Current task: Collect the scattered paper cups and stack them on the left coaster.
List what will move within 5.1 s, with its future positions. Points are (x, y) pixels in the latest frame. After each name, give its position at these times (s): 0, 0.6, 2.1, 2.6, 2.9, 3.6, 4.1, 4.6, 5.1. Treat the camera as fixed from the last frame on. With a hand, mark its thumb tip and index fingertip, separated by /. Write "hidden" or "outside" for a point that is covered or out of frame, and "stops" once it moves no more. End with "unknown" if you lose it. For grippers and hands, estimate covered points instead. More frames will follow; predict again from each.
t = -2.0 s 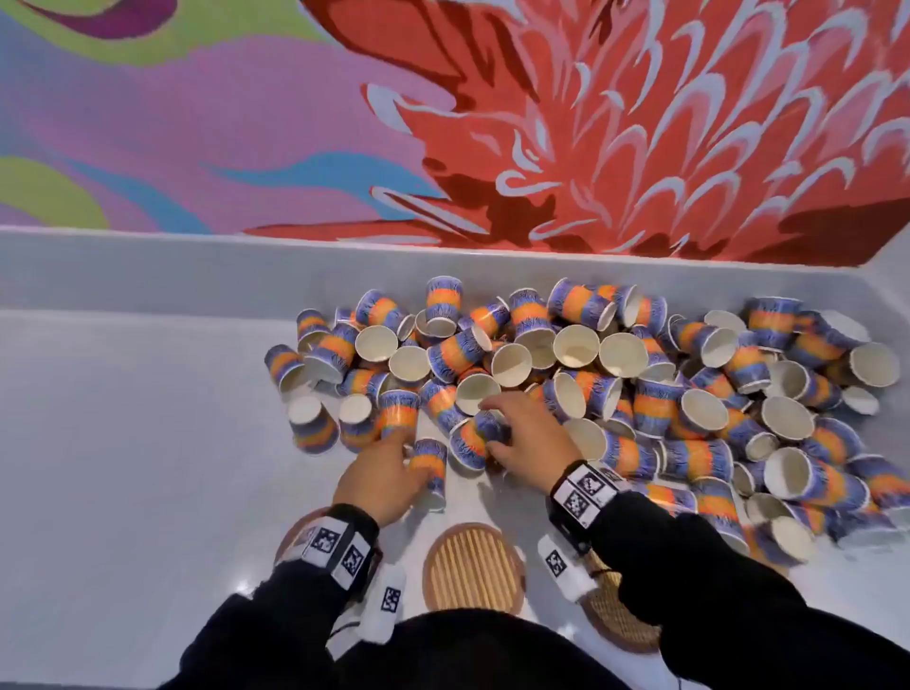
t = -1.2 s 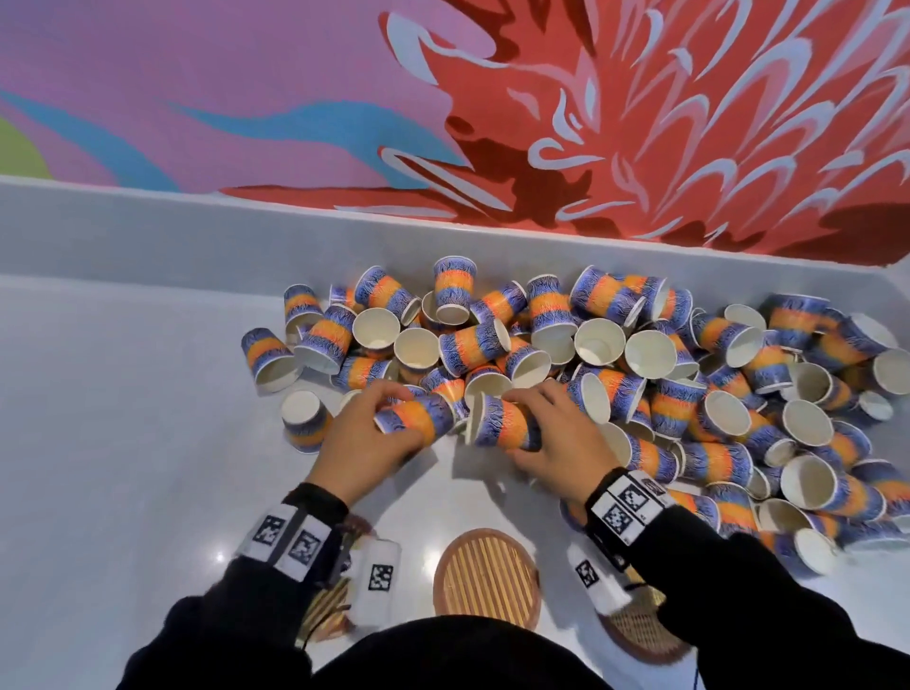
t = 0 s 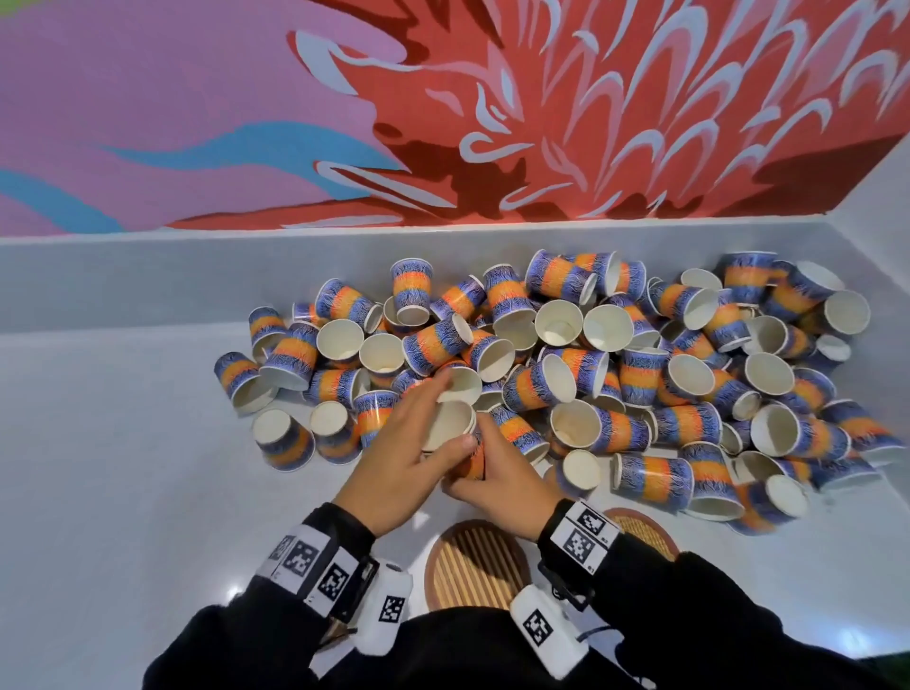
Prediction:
blue and orange paper cup: (455, 435) (447, 399) (505, 446) (479, 452) (478, 455) (505, 468) (476, 462) (444, 459) (428, 472)
blue and orange paper cup: (574, 474) (574, 474) (586, 489) (571, 484) (560, 491) (562, 404) (506, 454) hidden hidden
blue and orange paper cup: (518, 434) (518, 434) (518, 434) (518, 434) (518, 434) (518, 434) (518, 434) (495, 429) (497, 432)
left hand: (473, 436)/(456, 372) (469, 423)/(447, 380) (534, 472)/(507, 428) (508, 477)/(482, 440) (506, 481)/(482, 448) (544, 505)/(506, 439) (512, 494)/(474, 433) (475, 487)/(442, 443) (449, 511)/(433, 457)
right hand: (446, 481)/(452, 421) (537, 394)/(562, 361) (582, 499)/(553, 465) (576, 500)/(555, 463) (566, 513)/(558, 473) (586, 382)/(584, 381) (518, 433)/(502, 435) (494, 468)/(494, 421) (533, 439)/(498, 410)

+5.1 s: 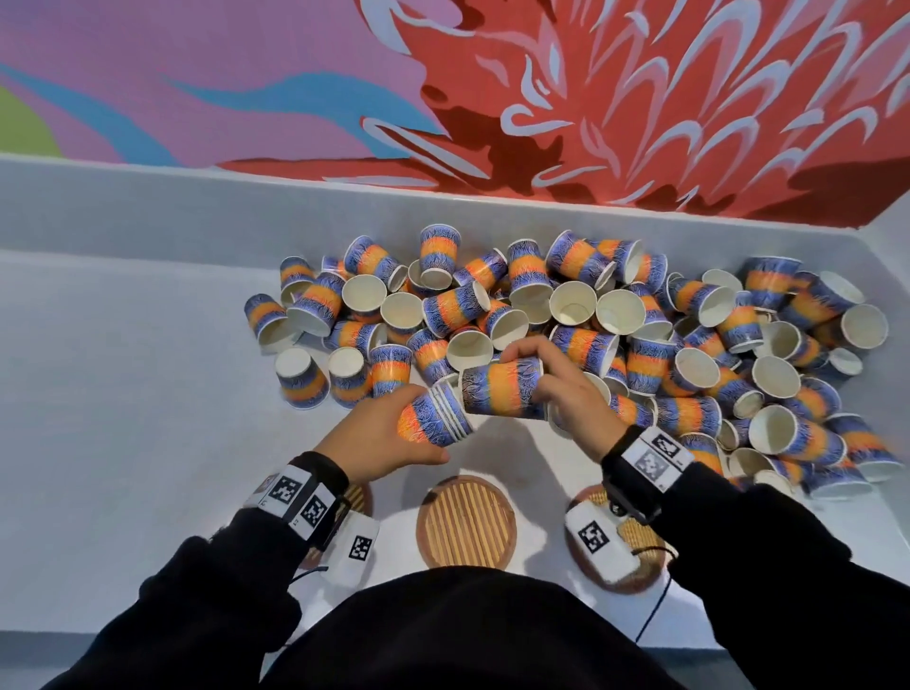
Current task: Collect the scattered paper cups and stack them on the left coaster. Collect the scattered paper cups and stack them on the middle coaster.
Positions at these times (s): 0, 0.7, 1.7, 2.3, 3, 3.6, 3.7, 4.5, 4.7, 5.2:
blue and orange paper cup: (434, 417) (439, 399) (305, 432) (301, 487) (337, 479) (356, 464) (348, 467) (335, 467) stops
blue and orange paper cup: (502, 387) (466, 390) hidden hidden hidden hidden hidden hidden hidden hidden
round bamboo coaster: (465, 524) (465, 524) (465, 524) (465, 524) (465, 524) (465, 524) (465, 524) (465, 524) (468, 529) (461, 490)
round bamboo coaster: (616, 538) (616, 538) (616, 538) (616, 538) (616, 538) (616, 538) (616, 538) (616, 538) (611, 543) (571, 494)
left hand: (449, 454)/(440, 405) (455, 439)/(452, 382) (316, 443)/(292, 400) (311, 513)/(287, 433) (345, 511)/(332, 463) (371, 492)/(354, 443) (368, 493)/(349, 447) (455, 483)/(458, 447) (479, 547)/(498, 505) (477, 517)/(478, 466)
right hand: (535, 395)/(506, 365) (469, 353)/(439, 351) (342, 456)/(330, 418) (313, 537)/(307, 478) (364, 510)/(349, 468) (370, 495)/(362, 452) (362, 499)/(353, 454) (530, 505)/(529, 474) (582, 532)/(585, 501) (539, 520)/(534, 466)

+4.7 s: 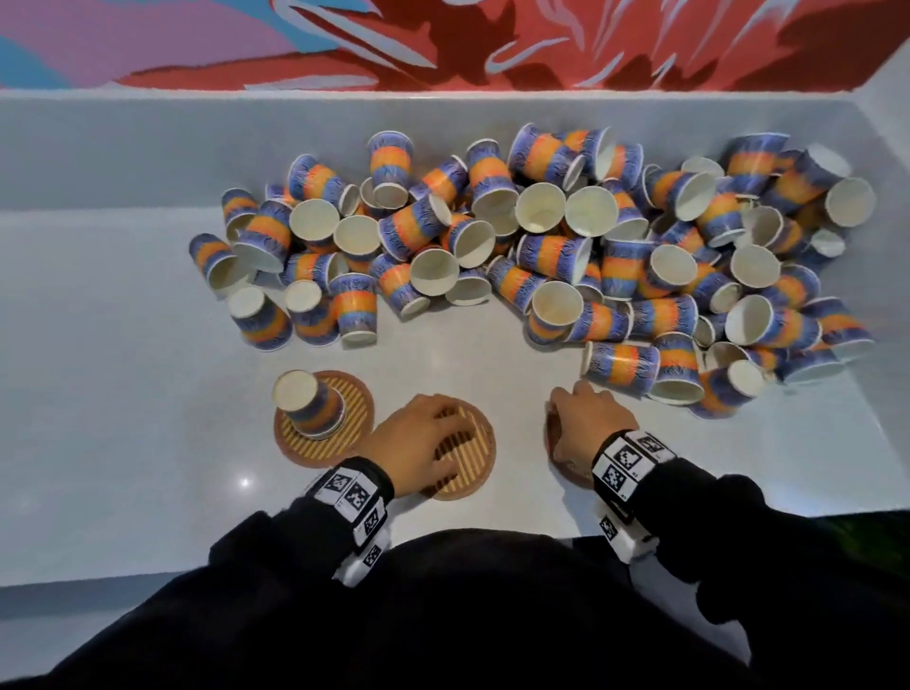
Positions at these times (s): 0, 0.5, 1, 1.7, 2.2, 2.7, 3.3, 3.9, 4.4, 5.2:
blue and orange paper cup: (553, 312) (553, 312) (553, 312) (553, 312) (553, 312) (553, 312) (553, 312) (544, 306) (538, 320) (517, 352)
blue and orange paper cup: (621, 366) (621, 366) (621, 366) (621, 366) (621, 366) (621, 366) (621, 366) (608, 341) (597, 320) (571, 328)
round bamboo coaster: (449, 448) (439, 413) (439, 409) (444, 408) (452, 399) stops
round bamboo coaster: (583, 444) (558, 399) (563, 397) (558, 401) (569, 394) (562, 411) (554, 406) stops
left hand: (458, 462)/(474, 422) (455, 436)/(453, 388) (457, 430)/(450, 382) (492, 415)/(488, 388) (513, 393)/(522, 387) (526, 397)/(522, 372) (527, 411)/(532, 378) (551, 353)/(529, 302) (543, 355)/(534, 303) (526, 392)/(527, 340)
right hand: (559, 438)/(561, 409) (516, 431)/(510, 382) (524, 429)/(520, 376) (534, 457)/(533, 383) (560, 378)/(552, 384) (557, 435)/(549, 388) (554, 438)/(547, 386) (553, 325)/(555, 314) (614, 360)/(632, 314) (590, 349)/(559, 278)

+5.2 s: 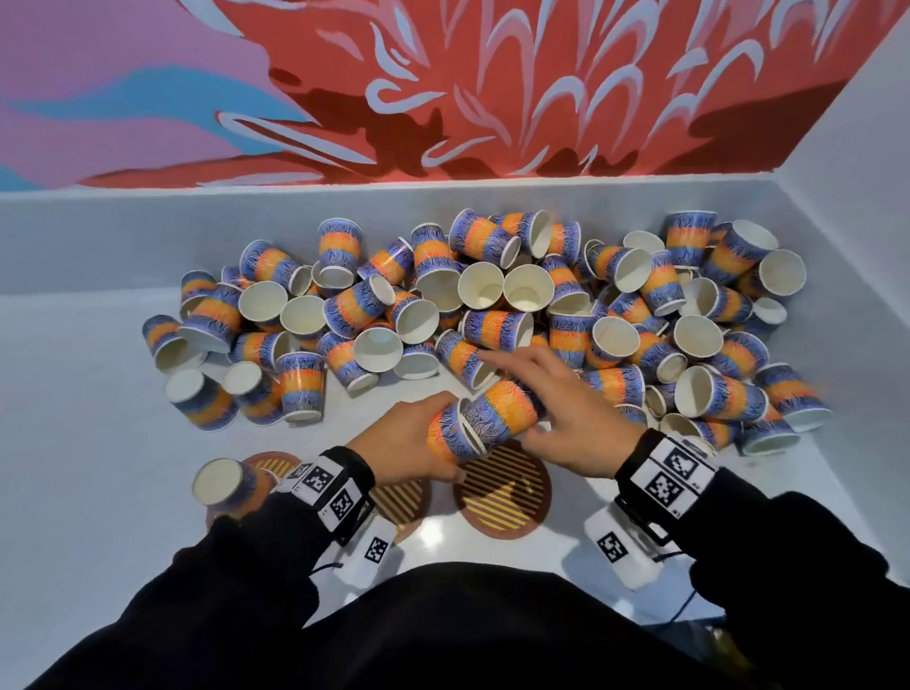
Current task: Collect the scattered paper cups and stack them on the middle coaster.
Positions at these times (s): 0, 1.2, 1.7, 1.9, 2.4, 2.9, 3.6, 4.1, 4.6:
blue and orange paper cup: (455, 432) (459, 370) (458, 343) (455, 355) (469, 360) (418, 379) hidden hidden hidden
blue and orange paper cup: (377, 349) (376, 352) (400, 380) (416, 421) (399, 440) (411, 415) (453, 351) (450, 333) hidden
blue and orange paper cup: (358, 306) (358, 306) (358, 306) (358, 306) (358, 306) (358, 306) (367, 300) (379, 338) (340, 388)
left hand: (462, 476)/(463, 420) (353, 338)/(354, 338) (384, 365)/(383, 361) (414, 367)/(430, 373) (435, 423)/(433, 416) (450, 410)/(444, 365) (378, 322)/(370, 279) (367, 336)/(358, 312) (333, 381)/(316, 358)
right hand: (520, 432)/(484, 361) (475, 343)/(476, 333) (479, 328)/(487, 298) (459, 336)/(464, 295) (477, 329)/(479, 320) (405, 391)/(397, 349) (471, 320)/(467, 303) (460, 310)/(457, 302) (361, 386)/(363, 338)

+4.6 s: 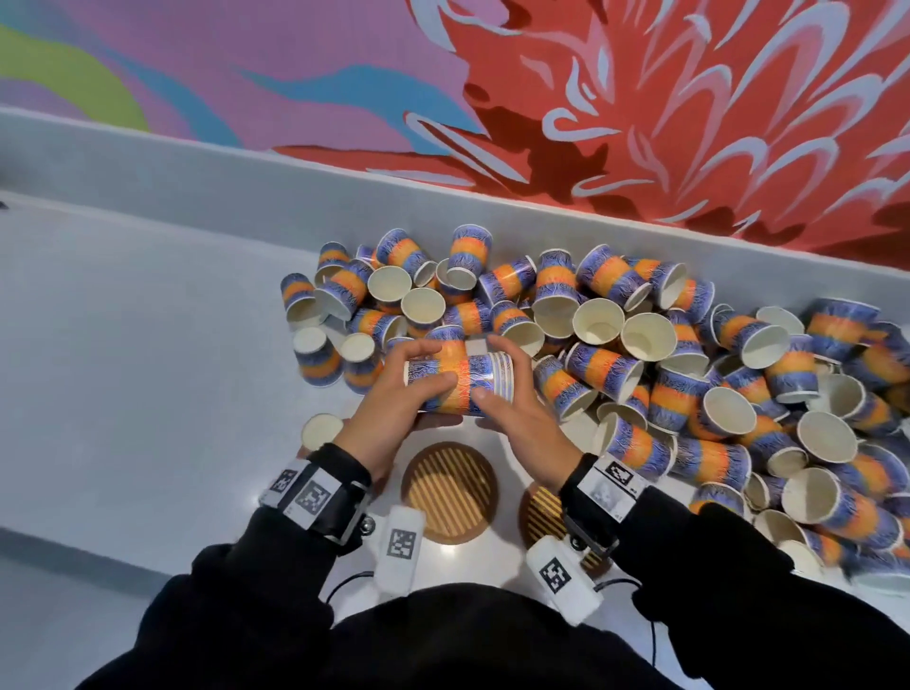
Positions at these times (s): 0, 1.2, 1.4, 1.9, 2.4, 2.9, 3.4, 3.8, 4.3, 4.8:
blue and orange paper cup: (455, 383) (327, 439) stops
blue and orange paper cup: (446, 339) (446, 339) (446, 339) (446, 339) (451, 347) (458, 350) (496, 364) (485, 377) (453, 368) (497, 374)
blue and orange paper cup: (516, 329) (516, 329) (516, 329) (516, 329) (514, 326) (531, 321) (539, 325) (498, 366) hidden hidden
blue and orange paper cup: (509, 370) (509, 370) (509, 370) (509, 370) (509, 370) (509, 370) (509, 370) (509, 370) (508, 359) (532, 354)
left hand: (453, 375)/(441, 349) (341, 473)/(332, 418) (348, 472)/(327, 400) (448, 340)/(438, 302) (466, 368)/(452, 342) (474, 372)/(442, 342) (493, 399)/(492, 342) (488, 412)/(484, 364) (460, 396)/(442, 342) (494, 409)/(501, 346)
right hand: (476, 387)/(487, 343) (334, 474)/(340, 423) (330, 473)/(343, 419) (473, 376)/(487, 354) (494, 337)/(508, 347) (547, 325)/(550, 342) (561, 329)/(549, 329) (508, 358)/(495, 367) (512, 355)/(504, 342) (547, 334)/(531, 321)

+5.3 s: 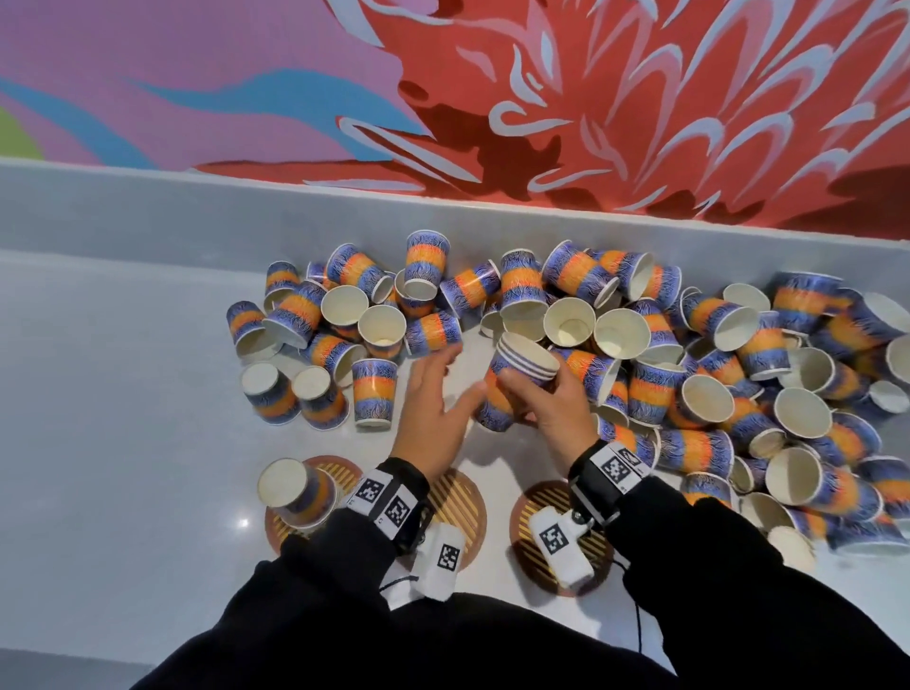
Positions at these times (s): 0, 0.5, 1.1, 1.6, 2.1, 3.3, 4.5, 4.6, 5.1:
blue and orange paper cup: (509, 388) (498, 428) (492, 422) (478, 429) (407, 409) (387, 403) (474, 439) (470, 441) (462, 442)
blue and orange paper cup: (374, 391) (426, 394) (478, 374) (468, 401) hidden hidden hidden hidden hidden
blue and orange paper cup: (318, 396) (318, 396) (318, 396) (318, 396) (318, 396) (344, 319) (459, 413) (453, 416) hidden
left hand: (481, 386)/(460, 347) (436, 422)/(415, 405) (483, 387)/(451, 348) (477, 394)/(464, 355) (265, 363)/(291, 335) (346, 361)/(345, 291) (474, 424)/(475, 384) (468, 417)/(465, 385) (439, 441)/(431, 409)
right hand: (498, 376)/(516, 350) (473, 424)/(491, 391) (467, 432)/(485, 385) (448, 440)/(458, 395) (382, 425)/(404, 387) (361, 413)/(391, 364) (441, 464)/(451, 401) (437, 468)/(454, 398) (464, 454)/(480, 403)

